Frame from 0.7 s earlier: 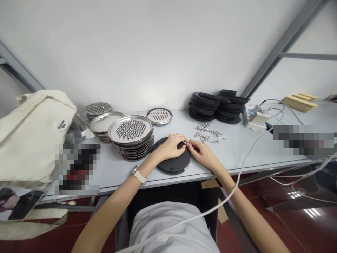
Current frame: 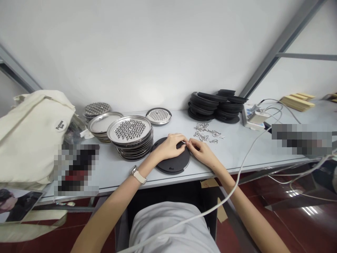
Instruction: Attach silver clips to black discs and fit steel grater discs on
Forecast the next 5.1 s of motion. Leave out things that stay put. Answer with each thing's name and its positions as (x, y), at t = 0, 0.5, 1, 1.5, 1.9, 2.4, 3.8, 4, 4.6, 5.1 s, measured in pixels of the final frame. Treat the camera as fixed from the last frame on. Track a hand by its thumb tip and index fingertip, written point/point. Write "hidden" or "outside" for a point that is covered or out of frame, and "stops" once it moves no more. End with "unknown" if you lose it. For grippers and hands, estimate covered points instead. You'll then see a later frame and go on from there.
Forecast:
left hand: (184, 145)/(189, 145) (184, 145)/(189, 145) (185, 145)/(188, 143) (185, 145)/(187, 142) (185, 145)/(186, 144) (185, 145)/(187, 145) (185, 140)/(188, 142) (183, 138)/(188, 141) (185, 144)/(189, 142) (184, 145)/(188, 143)
right hand: (187, 143)/(194, 150) (188, 142)/(195, 150) (188, 143)/(192, 148) (187, 144)/(193, 150) (187, 143)/(193, 150) (187, 144)/(190, 147) (188, 144)/(186, 144) (188, 143)/(187, 144) (188, 143)/(191, 149) (187, 143)/(188, 150)

